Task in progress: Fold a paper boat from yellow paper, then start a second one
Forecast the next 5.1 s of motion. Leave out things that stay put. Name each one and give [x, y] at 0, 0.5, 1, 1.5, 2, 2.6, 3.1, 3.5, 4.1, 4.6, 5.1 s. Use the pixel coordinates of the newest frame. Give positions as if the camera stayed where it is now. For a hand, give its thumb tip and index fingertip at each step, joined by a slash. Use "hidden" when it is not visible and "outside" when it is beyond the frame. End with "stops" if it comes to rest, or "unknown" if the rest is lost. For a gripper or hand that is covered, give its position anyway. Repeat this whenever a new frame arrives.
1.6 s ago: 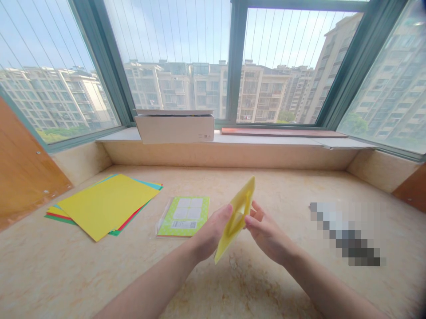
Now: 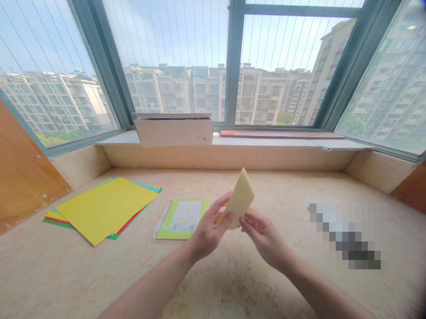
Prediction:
yellow paper boat: [240, 198] [238, 211] [233, 214] [257, 194] [254, 193] [252, 191] [251, 186] [249, 182] stops
lemon-yellow paper sheet: [106, 207] [106, 207] [106, 207] [106, 207] [106, 207] [106, 207] [106, 207] [104, 207] [141, 181] [240, 242] [292, 166]
golden-orange paper sheet: hidden hidden hidden hidden hidden hidden hidden hidden [138, 209] [161, 214] [143, 208]
left hand: [233, 215]/[233, 194] [219, 221]/[231, 207] [209, 210]/[217, 196] [212, 207]/[215, 207] [212, 207]/[215, 208] [213, 208]/[215, 209] [132, 215]/[126, 213] [123, 223]/[117, 230] [117, 200]/[119, 196] [171, 286]/[201, 276] unknown
right hand: [241, 220]/[232, 217] [261, 209]/[257, 191] [256, 218]/[253, 221] [262, 209]/[258, 205] [264, 208]/[260, 200] [262, 210]/[259, 197] [263, 203]/[259, 189] [270, 200]/[266, 188] [264, 201]/[260, 191] [256, 222]/[253, 214] [298, 189]/[286, 181]

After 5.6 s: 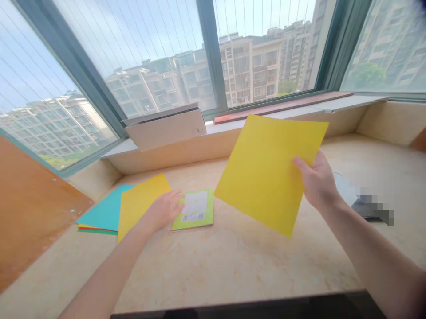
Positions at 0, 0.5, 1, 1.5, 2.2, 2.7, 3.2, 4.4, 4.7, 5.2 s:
lemon-yellow paper sheet: [270, 170] [274, 177] [270, 185] [270, 185] [269, 185] [270, 185] [270, 185] [249, 220] [241, 233] [230, 238]
left hand: [183, 207]/[182, 198] [198, 214]/[193, 191] [205, 221]/[198, 192] [205, 222]/[198, 197] [205, 222]/[198, 198] [204, 222]/[198, 198] [204, 223]/[199, 199] [227, 258]/[231, 240] [233, 277]/[237, 248] [228, 262]/[225, 252]
right hand: [292, 157]/[298, 147] [293, 161]/[296, 154] [286, 167]/[288, 158] stops

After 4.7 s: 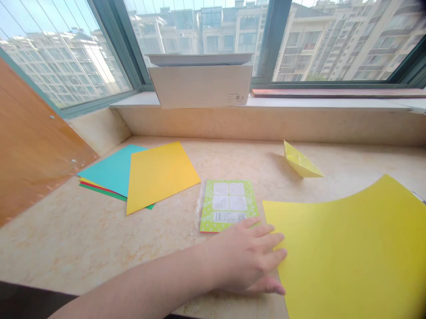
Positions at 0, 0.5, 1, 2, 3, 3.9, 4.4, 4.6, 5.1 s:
lemon-yellow paper sheet: [349, 257] [322, 259] [314, 257] [319, 239] [316, 237] [318, 236] [314, 240] [310, 238] [306, 240]
left hand: [288, 296]/[284, 254] [277, 272]/[266, 255] [274, 272]/[272, 247] [287, 224]/[283, 224] [292, 236]/[286, 211] [293, 207]/[297, 204] [305, 206]/[319, 198] [306, 206]/[322, 199] [315, 208]/[326, 198]

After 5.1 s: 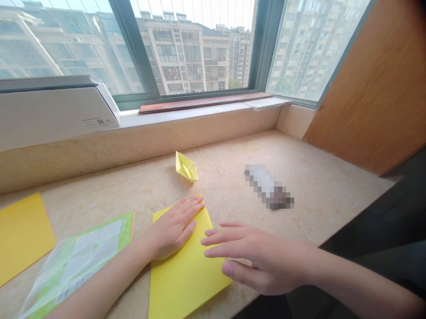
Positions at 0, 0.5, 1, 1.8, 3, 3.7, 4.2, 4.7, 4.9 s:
lemon-yellow paper sheet: [185, 261] [186, 250] [186, 250] [186, 250] [191, 261] [194, 263] [199, 258] stops
left hand: [193, 222]/[205, 205] [193, 221]/[207, 204] [194, 220]/[209, 201] [193, 224]/[206, 205] [199, 226]/[208, 207] [212, 255]/[216, 233] [213, 260]/[219, 245] [211, 257]/[222, 240] [200, 239]/[214, 219]
right hand: [220, 277]/[199, 262] [264, 169]/[254, 163] [265, 169]/[255, 167] [287, 169]/[273, 170] [230, 318]/[216, 283] outside/[221, 302] unknown

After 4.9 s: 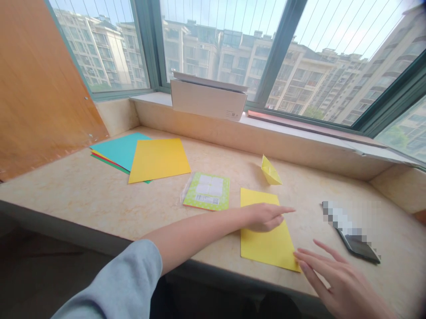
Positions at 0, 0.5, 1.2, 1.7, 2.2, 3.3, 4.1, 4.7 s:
left hand: [283, 219]/[295, 214] [254, 228]/[249, 227] [254, 229]/[251, 227] [253, 227]/[250, 227] [253, 227]/[250, 227] [253, 227]/[250, 227] [253, 227]/[250, 227] [253, 223]/[254, 222]
right hand: [303, 267]/[295, 260] [263, 198]/[272, 210] [262, 207]/[268, 215] [262, 208]/[269, 215] [262, 207]/[269, 214] [261, 206]/[269, 214] [262, 206]/[269, 213] [269, 242]/[265, 230]

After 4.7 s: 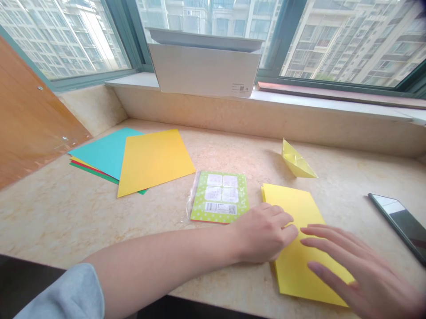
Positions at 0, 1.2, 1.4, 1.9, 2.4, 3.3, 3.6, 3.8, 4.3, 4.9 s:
lemon-yellow paper sheet: [301, 241] [328, 253] [325, 254] [321, 257] [295, 250] [292, 252] [291, 252] [292, 253] [287, 251] [294, 254]
left hand: [286, 238]/[286, 236] [338, 272]/[341, 246] [334, 270]/[339, 247] [332, 270]/[339, 246] [293, 207]/[311, 199] [314, 225]/[316, 210] [314, 225]/[316, 210] [315, 225]/[314, 211] [314, 227]/[325, 219] [320, 229]/[329, 214]
right hand: [311, 262]/[301, 243] outside/[421, 288] outside/[414, 302] [405, 294]/[415, 256] outside/[329, 263] [352, 307]/[324, 265] [352, 304]/[323, 266] [352, 304]/[322, 266] [347, 303]/[319, 266] outside/[363, 314]

